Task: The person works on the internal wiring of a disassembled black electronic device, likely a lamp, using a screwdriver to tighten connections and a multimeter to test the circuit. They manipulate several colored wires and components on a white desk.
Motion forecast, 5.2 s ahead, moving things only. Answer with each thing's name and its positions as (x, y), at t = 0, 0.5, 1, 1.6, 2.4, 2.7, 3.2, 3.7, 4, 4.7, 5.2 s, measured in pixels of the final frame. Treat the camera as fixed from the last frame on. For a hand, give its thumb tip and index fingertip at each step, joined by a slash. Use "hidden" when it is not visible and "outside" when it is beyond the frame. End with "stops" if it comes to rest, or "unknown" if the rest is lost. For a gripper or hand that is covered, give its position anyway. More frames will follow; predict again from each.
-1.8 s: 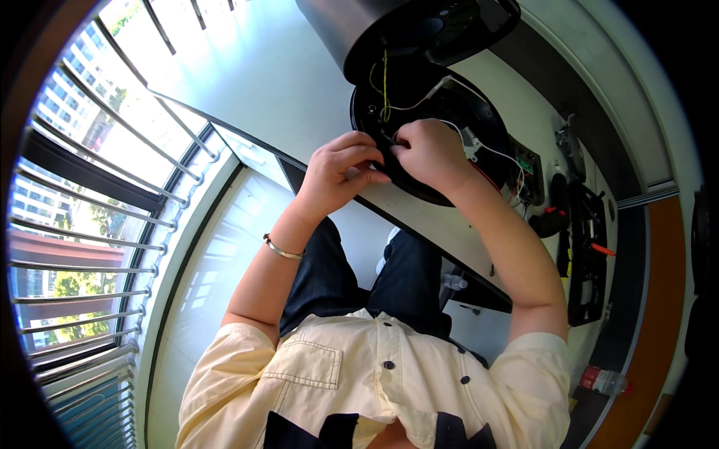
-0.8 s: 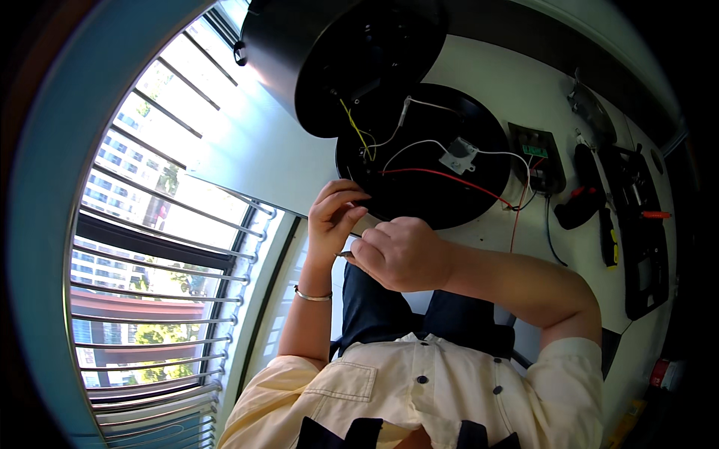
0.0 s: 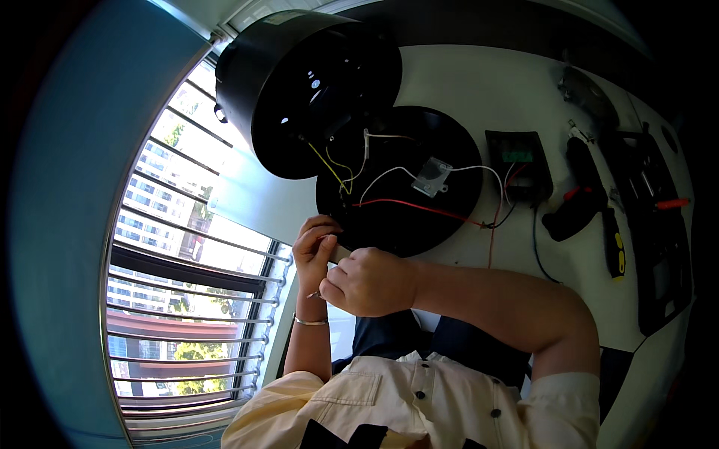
metal screwdriver bit: (315, 294) (307, 273) (319, 132) (328, 123) (356, 146) (369, 178) (329, 139) (327, 133) (326, 127) (345, 202) (588, 181)
left hand: (337, 235)/(337, 231) (335, 235)/(335, 230) (421, 288)/(425, 275) (485, 319)/(502, 297) (424, 326)/(427, 293) (341, 258)/(327, 242) (316, 153)/(262, 149) (318, 165)/(269, 151) (320, 164)/(270, 149) (317, 166)/(272, 150) (311, 164)/(276, 147)
right hand: (336, 292)/(343, 285) (331, 269)/(338, 262) (347, 149)/(362, 143) (362, 142)/(380, 143) (366, 160)/(373, 155) (370, 186)/(378, 186) (330, 143)/(341, 144) (329, 134)/(339, 135) (325, 133)/(333, 135) (351, 210)/(363, 205) (588, 193)/(595, 184)

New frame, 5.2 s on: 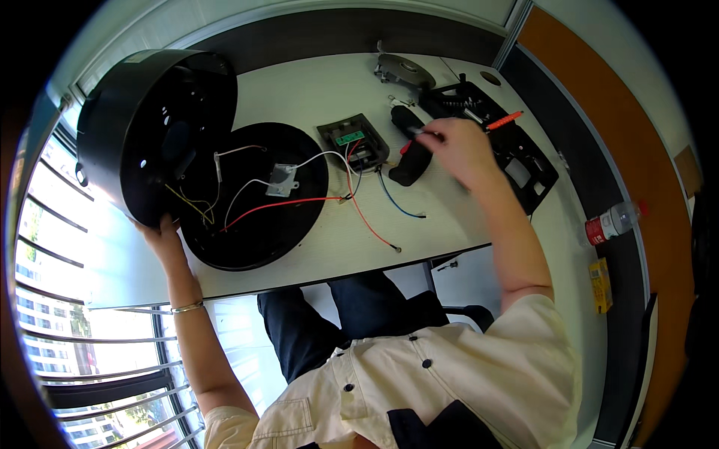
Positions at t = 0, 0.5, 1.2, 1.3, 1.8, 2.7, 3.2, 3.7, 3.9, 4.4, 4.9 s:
black cylindrical appliance housing: (155, 132) (154, 132) (153, 133) (153, 133) (152, 135) (154, 137) (149, 139) (150, 144) (153, 147) (160, 149) (164, 151)
metal screwdriver bit: (417, 131) (457, 149) hidden hidden hidden hidden hidden hidden hidden hidden hidden
short metal screwdriver bit: hidden hidden hidden hidden hidden hidden (192, 195) (178, 166) (186, 182) (209, 222) (211, 215)
left hand: (165, 216)/(129, 210) (161, 215)/(140, 207) (160, 216)/(138, 207) (161, 216)/(138, 207) (160, 216)/(137, 209) (172, 217)/(128, 214) (175, 213)/(129, 212) stops
right hand: (420, 140)/(424, 132) (461, 158)/(461, 153) (462, 158)/(466, 155) unknown

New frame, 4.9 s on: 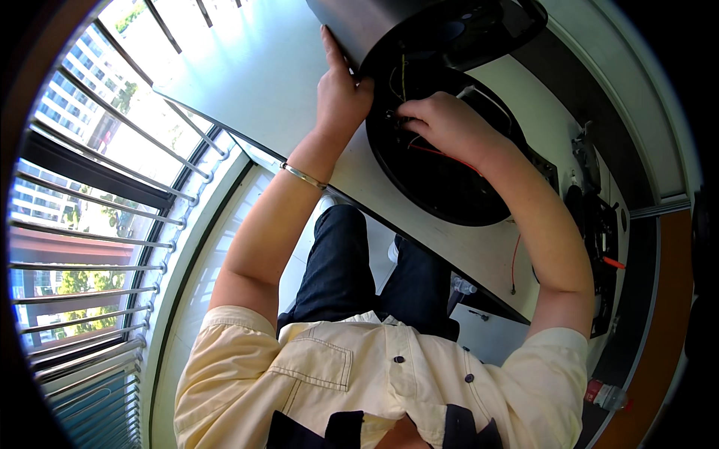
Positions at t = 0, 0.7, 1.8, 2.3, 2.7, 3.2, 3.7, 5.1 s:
black cylindrical appliance housing: (427, 28) (421, 33) (409, 38) (420, 38) (421, 33) (423, 9) outside (432, 9)
short metal screwdriver bit: (398, 117) (410, 133) hidden hidden hidden hidden hidden hidden
left hand: (364, 78)/(314, 32) (361, 78)/(313, 33) (357, 78)/(311, 30) (360, 78)/(312, 31) (361, 79)/(312, 33) (370, 84)/(320, 36) (374, 110)/(317, 57) (305, 248)/(289, 180)
right hand: (407, 123)/(402, 120) (415, 142)/(411, 135) (428, 156)/(427, 159) (451, 154)/(451, 154) (451, 134)/(448, 132) (456, 135)/(460, 133) (424, 203)/(424, 193) (338, 125)/(334, 103)

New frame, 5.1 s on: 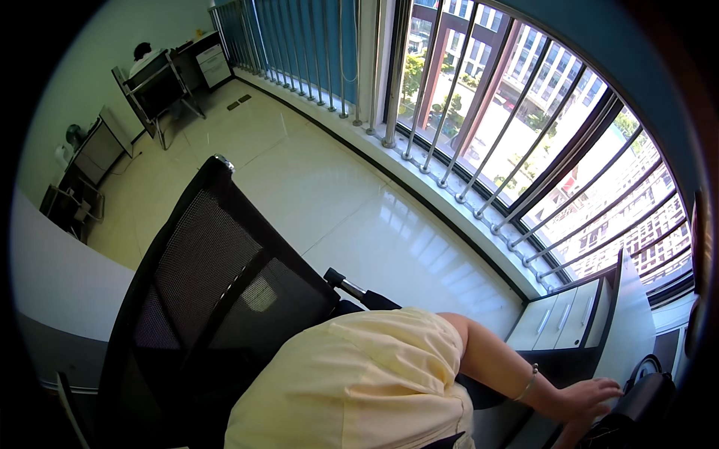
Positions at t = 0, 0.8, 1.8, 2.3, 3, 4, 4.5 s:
left hand: (603, 415)/(612, 400) (585, 370)/(577, 385) (579, 333)/(574, 347) (485, 423)/(490, 421) (453, 404)/(453, 402) (452, 398)/(453, 397) (438, 415)/(442, 415)
right hand: (600, 404)/(606, 398) (577, 379)/(580, 374) (568, 425)/(569, 397) outside outside outside outside

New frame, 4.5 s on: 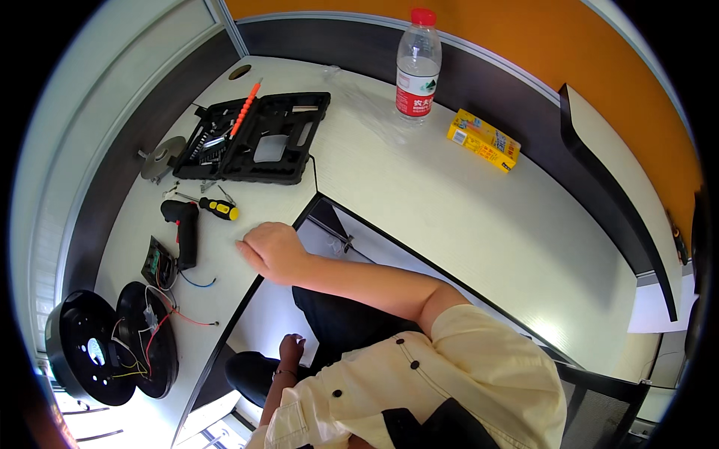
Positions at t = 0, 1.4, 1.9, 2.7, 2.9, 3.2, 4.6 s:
left hand: (305, 341)/(301, 339) (205, 383)/(192, 380) (170, 365)/(161, 366) (177, 380)/(174, 377) (177, 385)/(176, 380) (175, 388)/(175, 382) (172, 376)/(171, 374)
right hand: (241, 249)/(256, 252) (238, 331)/(238, 322) (187, 262)/(184, 255) (242, 100)/(240, 95) (246, 104)/(242, 100) (246, 120)/(239, 118) (178, 147)/(182, 153)

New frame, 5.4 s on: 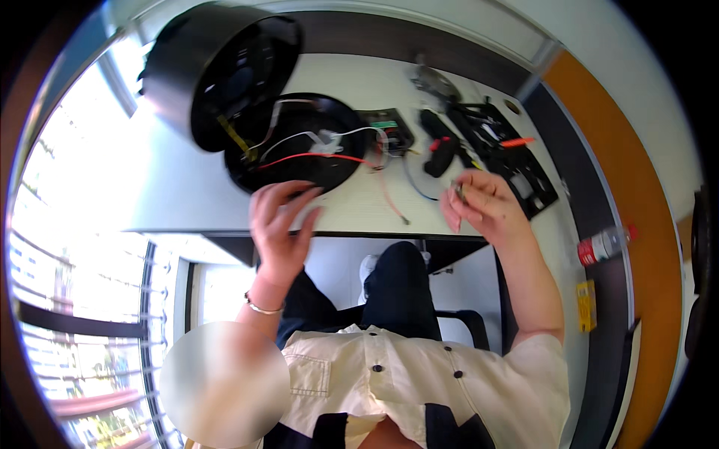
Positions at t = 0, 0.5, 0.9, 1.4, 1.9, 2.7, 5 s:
long metal screwdriver bit: (460, 193) (329, 255) (298, 232) (235, 124) (233, 114) (233, 115) (227, 126)
left hand: (317, 210)/(316, 194) (323, 262)/(323, 254) (291, 228)/(292, 224) (210, 140)/(159, 136) (212, 147)/(168, 133) (213, 147)/(169, 133) (199, 152)/(165, 132)
right hand: (466, 189)/(450, 199) (335, 261)/(329, 265) (304, 237)/(308, 228) (243, 128)/(252, 129) (241, 116)/(243, 118) (235, 115)/(242, 118) (232, 124)/(234, 131)

